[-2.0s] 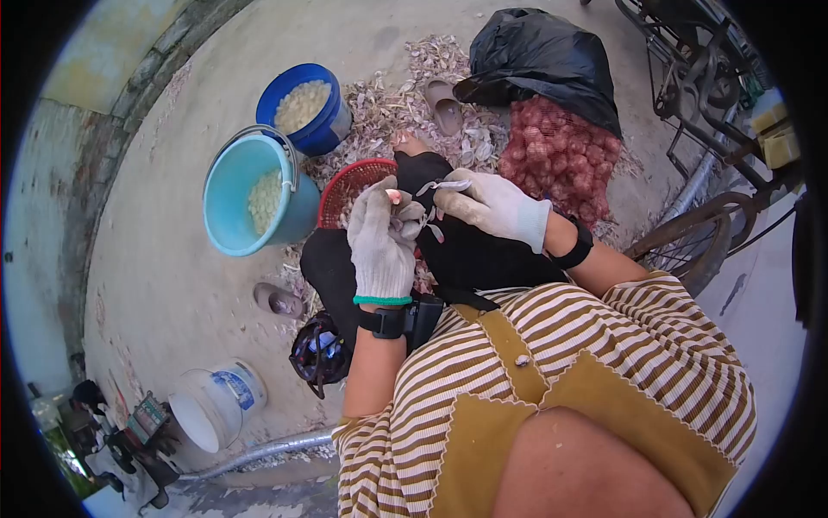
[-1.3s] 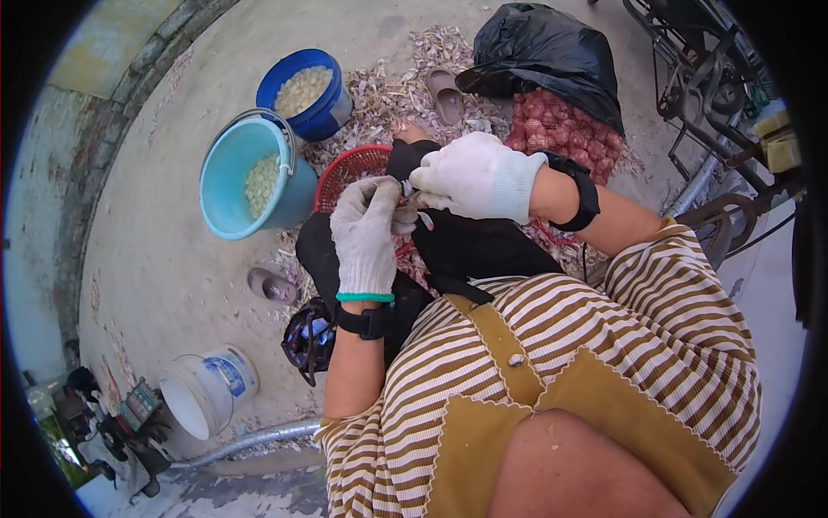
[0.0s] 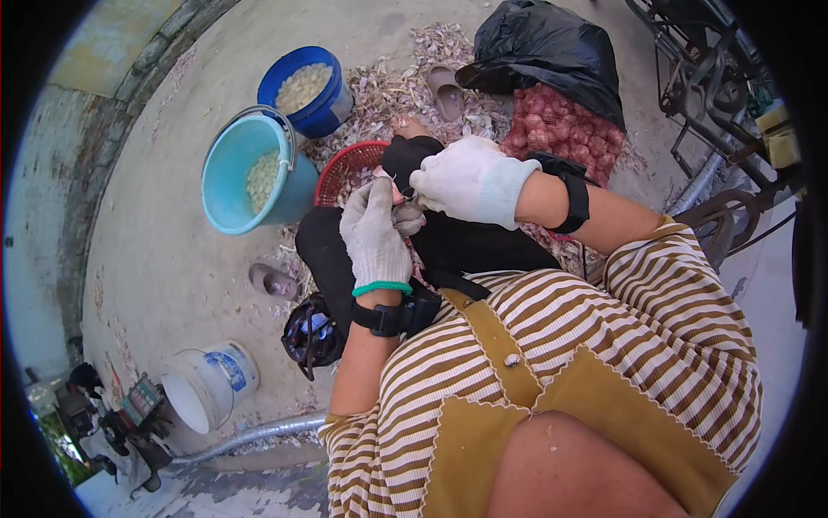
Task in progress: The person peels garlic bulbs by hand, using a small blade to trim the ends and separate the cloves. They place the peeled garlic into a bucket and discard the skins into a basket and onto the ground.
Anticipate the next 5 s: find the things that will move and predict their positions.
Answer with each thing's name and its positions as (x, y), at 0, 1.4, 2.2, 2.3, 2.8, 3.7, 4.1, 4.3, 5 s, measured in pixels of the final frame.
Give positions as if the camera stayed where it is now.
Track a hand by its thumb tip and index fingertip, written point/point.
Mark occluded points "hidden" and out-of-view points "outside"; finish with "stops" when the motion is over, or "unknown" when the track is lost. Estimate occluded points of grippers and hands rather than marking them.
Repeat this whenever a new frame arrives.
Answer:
small knife: (405, 193) (408, 194) (396, 162) (414, 125) (487, 137) hidden hidden hidden hidden
garlic clove: (396, 194) (388, 200) (386, 203) (374, 209) hidden hidden hidden hidden hidden
left hand: (377, 181)/(388, 186) (376, 200)/(387, 190) (389, 203)/(394, 189) (375, 208)/(385, 189) (246, 185)/(261, 185) (290, 268)/(270, 241) (286, 289)/(266, 261) stops
right hand: (429, 202)/(436, 187) (425, 201)/(422, 189) (403, 166)/(409, 161) (418, 133)/(428, 131) (490, 147)/(497, 145) (356, 187)/(363, 188) (390, 220)/(400, 215) (383, 227)/(393, 220) (383, 220)/(391, 215)

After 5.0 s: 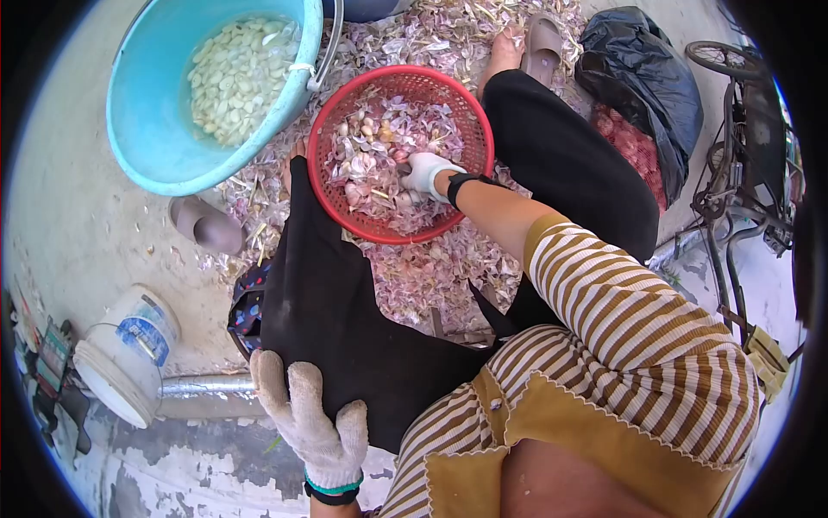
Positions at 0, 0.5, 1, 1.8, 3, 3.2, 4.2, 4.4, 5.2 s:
small knife: hidden hidden (586, 346) (585, 385) (554, 409) (586, 397) (563, 435) (558, 441) (555, 419)
garlic piece with dry stem: hidden (427, 150) (555, 357) (541, 423) (545, 416) (551, 451) (543, 413) (543, 437) (537, 425)
left hand: (345, 406)/(291, 360) (371, 389)/(326, 355) (478, 457)/(476, 402) (528, 443)/(544, 413) (548, 426)/(550, 401) (555, 460)/(567, 432) (548, 426)/(536, 401) (551, 444)/(549, 421) (532, 438)/(536, 415)
right hand: (404, 183)/(410, 174) (429, 142)/(419, 150) (581, 347)/(540, 338) (576, 423)/(560, 371) (562, 415)/(569, 390) (584, 419)/(576, 385) (564, 427)/(575, 403) (569, 448)/(561, 425) (559, 427)/(571, 399)

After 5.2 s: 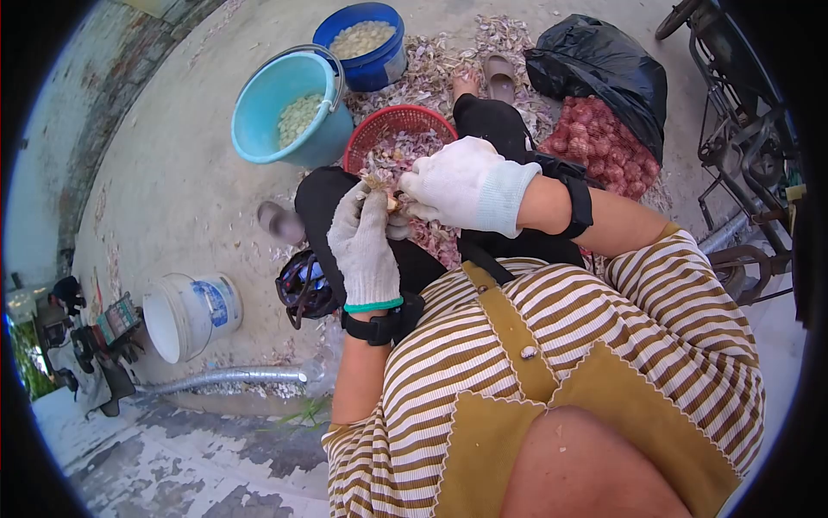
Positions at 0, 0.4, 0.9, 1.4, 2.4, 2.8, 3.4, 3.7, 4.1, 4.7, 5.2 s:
small knife: (402, 193) (408, 174) (411, 184) (409, 189) (423, 160) (410, 181) (406, 191) (411, 204) (415, 213) (433, 211) (446, 179)
garlic piece with dry stem: (387, 197) (397, 210) (378, 189) (384, 208) (383, 189) (369, 193) (386, 202) (393, 216) (391, 225) (410, 216) (381, 213)
left hand: (374, 194)/(379, 180) (386, 206)/(394, 189) (359, 189)/(363, 173) (365, 200)/(376, 183) (390, 195)/(374, 173) (375, 203)/(357, 179) (389, 210)/(370, 185) (397, 226)/(379, 198) (394, 230)/(391, 202) (418, 233)/(407, 188) (388, 214)/(372, 188)
right hand: (418, 212)/(424, 188) (422, 187)/(429, 177) (416, 204)/(424, 185) (418, 199)/(424, 188) (393, 183)/(399, 195) (411, 192)/(410, 189) (424, 206)/(428, 186) (432, 215)/(429, 197) (436, 222)/(428, 214) (435, 203)/(443, 221) (440, 192)/(448, 190)

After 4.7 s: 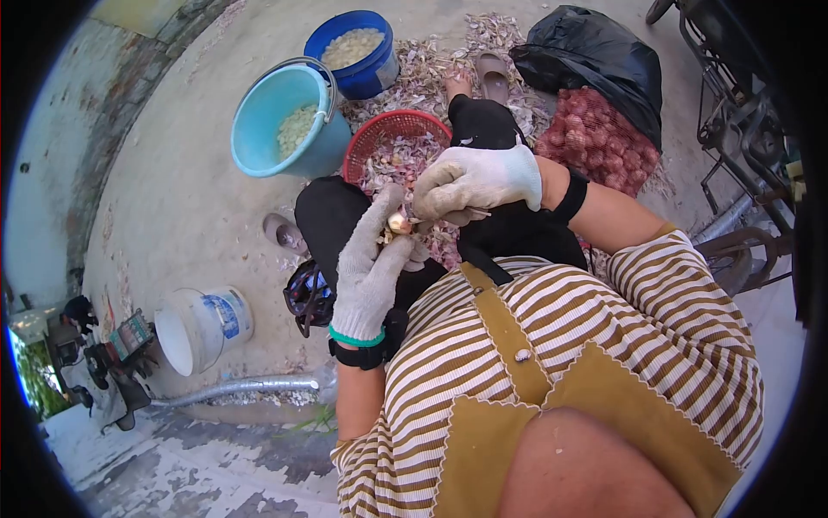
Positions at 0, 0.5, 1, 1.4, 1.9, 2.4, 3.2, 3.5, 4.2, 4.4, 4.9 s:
small knife: (419, 219) (436, 184) (401, 207) (431, 181) (425, 160) (446, 123) (455, 119) (422, 71) hidden hidden hidden
garlic piece with dry stem: (399, 224) (371, 223) (387, 219) (359, 213) (328, 189) (253, 116) hidden hidden hidden hidden hidden
left hand: (407, 241)/(395, 197) (378, 224)/(361, 199) (393, 224)/(380, 197) (365, 219)/(358, 198) (325, 190)/(326, 179) (254, 121)/(259, 124) (298, 179)/(296, 170) (333, 207)/(320, 176) (311, 215)/(296, 188) (312, 215)/(296, 189) (317, 206)/(298, 179)
right hand: (419, 211)/(430, 228) (430, 198)/(440, 195) (416, 218)/(431, 202) (423, 200)/(436, 188) (418, 178)/(425, 172) (447, 120)/(449, 135) (461, 115)/(459, 130) (404, 82)/(417, 86) (408, 197)/(414, 187) (414, 202)/(418, 189) (338, 131)/(366, 150)

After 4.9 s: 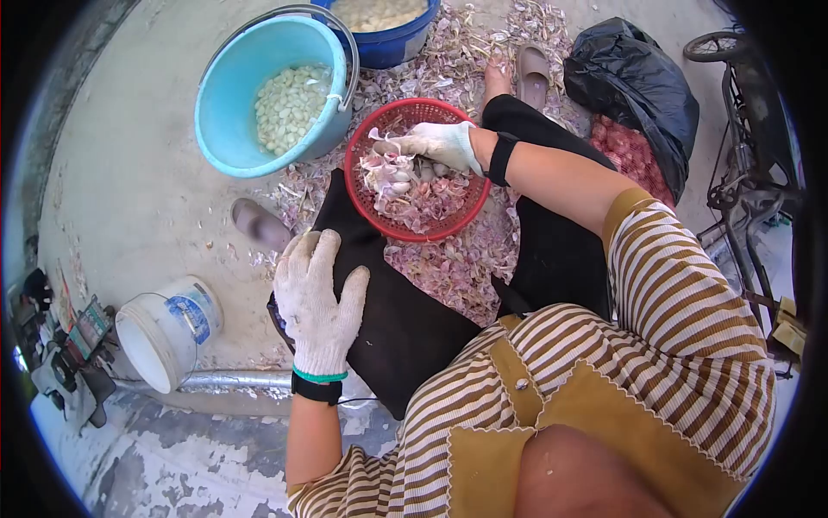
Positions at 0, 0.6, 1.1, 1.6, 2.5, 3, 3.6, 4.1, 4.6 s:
small knife: hidden (496, 261) (522, 292) (544, 320) (549, 317) (563, 282) hidden hidden (576, 312)
whole garlic bulb: (396, 168) (475, 315) (544, 297) (521, 345) (521, 336) (529, 312) (552, 353) (557, 353) (556, 371)
left hand: (360, 275)/(331, 234) (443, 301)/(422, 274) (412, 393)/(414, 371) (492, 357)/(486, 297) (470, 319)/(494, 298) (479, 318)/(491, 268) (535, 362)/(510, 313) (520, 347)/(514, 317) (509, 349)/(531, 316)
right hand: (381, 148)/(411, 175) (470, 286)/(458, 278) (564, 239)/(521, 260) (517, 350)/(516, 305) (533, 336)/(531, 310) (548, 302)/(527, 274) (574, 313)/(542, 301) (549, 356)/(534, 313) (577, 335)/(535, 312)

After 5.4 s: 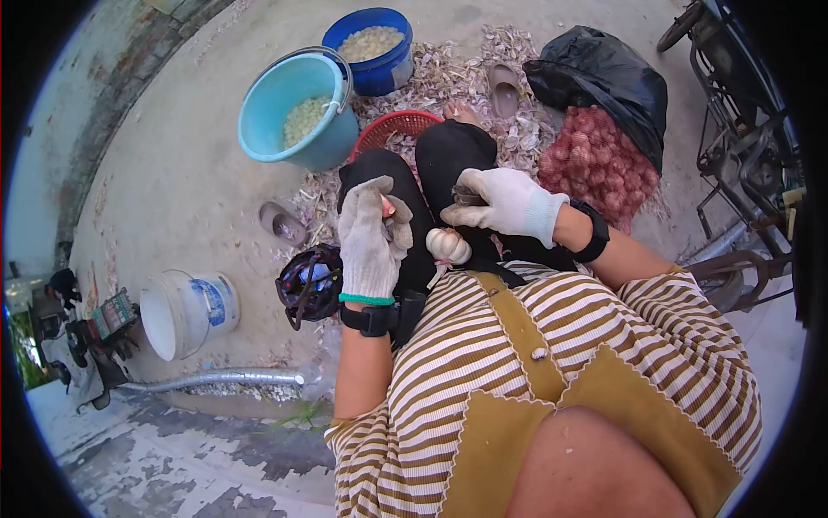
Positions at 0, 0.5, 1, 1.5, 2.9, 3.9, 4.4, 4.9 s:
small knife: (466, 196) (417, 201) (453, 164) (413, 208) (402, 187) (424, 187) (434, 187) (417, 202)
pinkish garlic clove: (386, 206) (408, 208) (396, 222) (407, 215) (375, 198) (392, 208) (380, 204) (408, 213)
left hand: (366, 188)/(390, 185) (389, 184)/(400, 183) (375, 198)/(405, 199) (388, 189)/(401, 205) (373, 201)/(364, 184) (398, 211)/(387, 187) (385, 210)/(377, 181) (404, 222)/(408, 182)
right hand: (448, 216)/(468, 200) (431, 216)/(441, 199) (461, 173)/(468, 166) (435, 219)/(443, 203) (403, 190)/(411, 204) (413, 205)/(423, 213) (436, 205)/(448, 195) (432, 213)/(444, 197)

